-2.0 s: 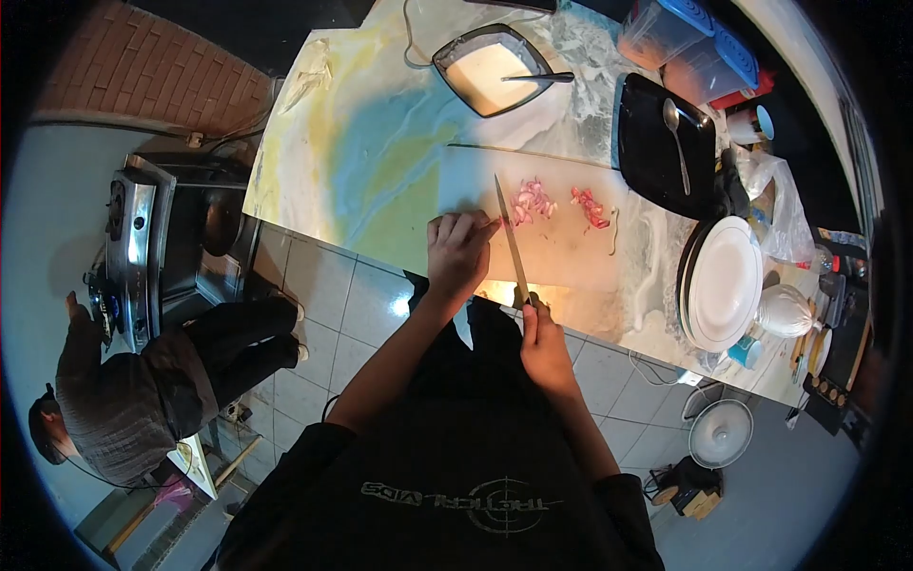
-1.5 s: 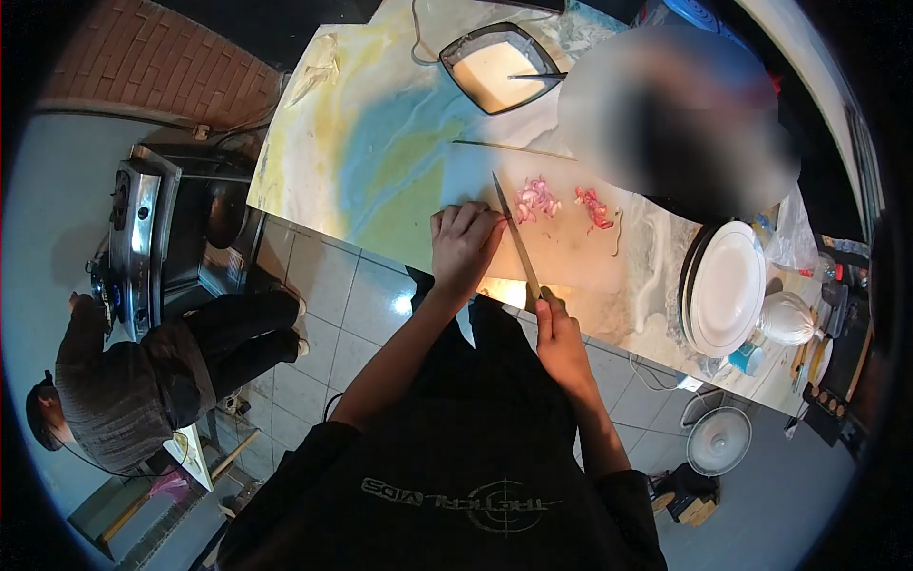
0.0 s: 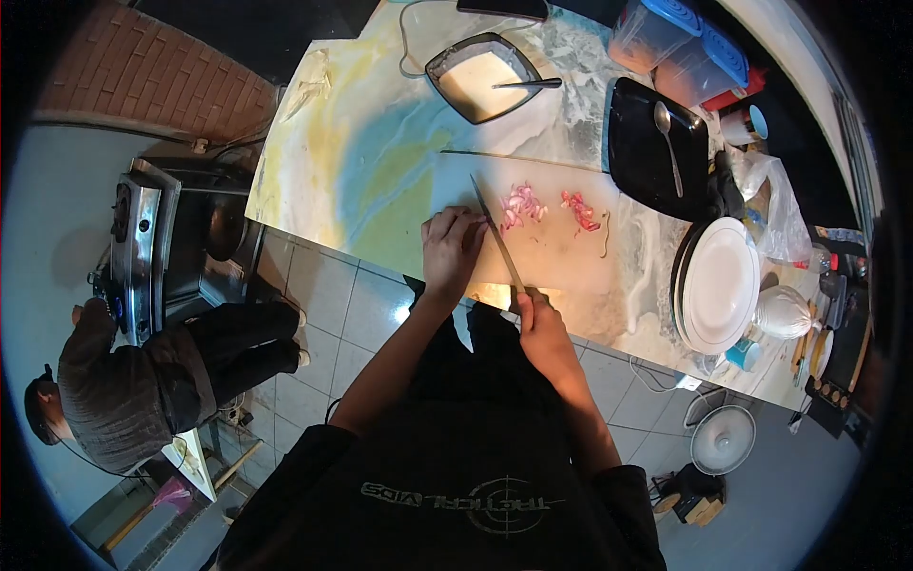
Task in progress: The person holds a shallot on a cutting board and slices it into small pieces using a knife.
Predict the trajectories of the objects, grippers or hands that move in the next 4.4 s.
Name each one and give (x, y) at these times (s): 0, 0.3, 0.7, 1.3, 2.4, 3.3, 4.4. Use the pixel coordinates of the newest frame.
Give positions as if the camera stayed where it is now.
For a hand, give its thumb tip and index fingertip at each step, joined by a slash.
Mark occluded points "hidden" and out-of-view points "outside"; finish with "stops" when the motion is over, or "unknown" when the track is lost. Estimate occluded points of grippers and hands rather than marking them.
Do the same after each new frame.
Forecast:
kitchen knife: (505, 253) (505, 256) (504, 255) (495, 258) (489, 278) stops
shallot piece: (484, 223) (484, 225) (485, 226) (482, 221) (448, 240) (455, 239) (466, 210)
left hand: (486, 229)/(481, 221) (484, 229)/(479, 218) (487, 232)/(481, 221) (484, 226)/(480, 218) (439, 206)/(442, 185) (444, 232)/(449, 197) (469, 223)/(472, 209)
right hand: (524, 295)/(525, 295) (526, 298)/(527, 299) (523, 300)/(526, 295) (502, 306)/(505, 303) (496, 330)/(518, 339) (496, 321)/(515, 331) (495, 326)/(501, 333)

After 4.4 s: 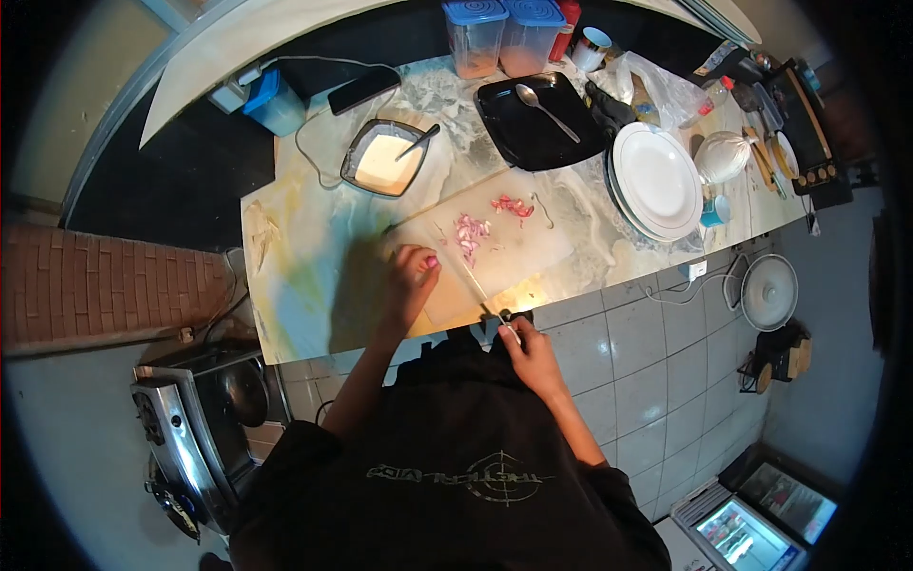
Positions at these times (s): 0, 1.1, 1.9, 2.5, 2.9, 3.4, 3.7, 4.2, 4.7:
kitchen knife: (475, 291) (476, 284) (468, 290) (457, 285) (457, 285) (457, 283) (456, 282) (454, 279) (460, 288)
right hand: (503, 327)/(512, 331) (502, 314)/(513, 326) (493, 324)/(502, 337) (476, 325)/(482, 323) (478, 325)/(484, 322) (477, 322)/(487, 319) (474, 321)/(485, 320) (471, 316)/(482, 312) (481, 325)/(489, 319)

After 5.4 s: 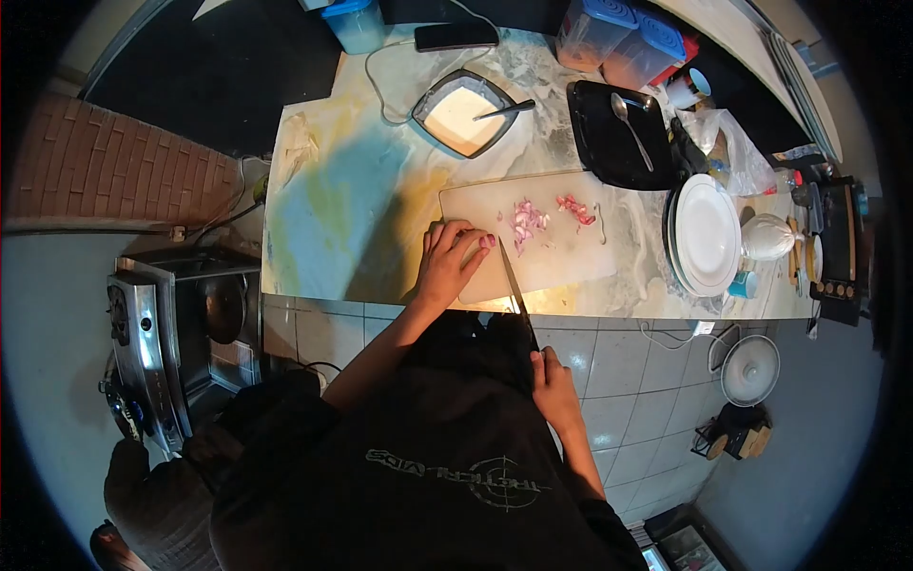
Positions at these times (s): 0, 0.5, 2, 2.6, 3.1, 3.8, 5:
kitchen knife: (521, 304) (506, 277) (504, 282) (501, 282) (501, 282) (500, 282) (511, 284)
shallot piece: (488, 241) (482, 262) (487, 250) stops
left hand: (485, 252)/(484, 235) (483, 272)/(483, 255) (485, 257)/(483, 245) stops
right hand: (534, 354)/(540, 352) (522, 323)/(529, 326) (514, 331)/(521, 336) (513, 329)/(521, 339) (511, 330)/(520, 338) (507, 330)/(518, 336) (519, 330)/(524, 339)

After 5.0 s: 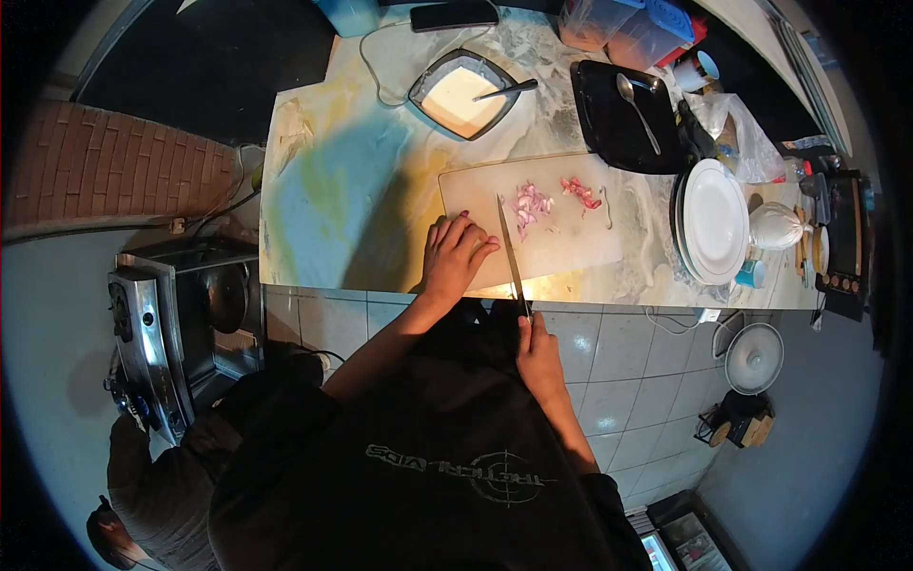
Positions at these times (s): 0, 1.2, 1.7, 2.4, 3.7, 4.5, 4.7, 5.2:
kitchen knife: (514, 270) (508, 272) (508, 272) (508, 268) (542, 255) (511, 272) stops
right hand: (522, 318)/(528, 327) (518, 320)/(527, 326) (521, 318)/(531, 326) (521, 315)/(531, 321) (548, 300)/(535, 322) (524, 325)/(528, 321) stops

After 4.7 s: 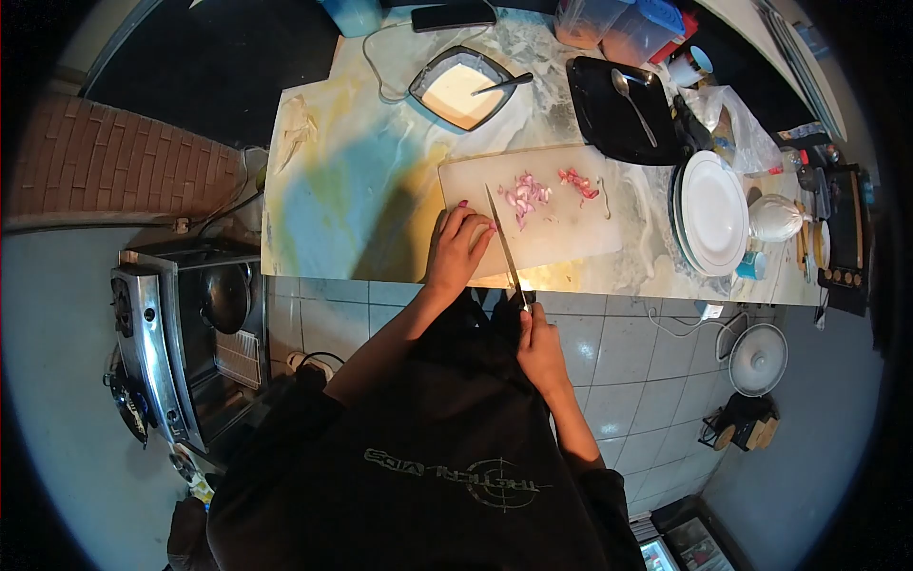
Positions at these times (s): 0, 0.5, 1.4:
kitchen knife: (509, 260) (512, 258) (616, 359)
left hand: (493, 233)/(489, 223) (492, 232)/(489, 222) (575, 308)/(577, 298)
right hand: (523, 312)/(528, 310) (526, 313)/(530, 317) (603, 407)/(596, 402)

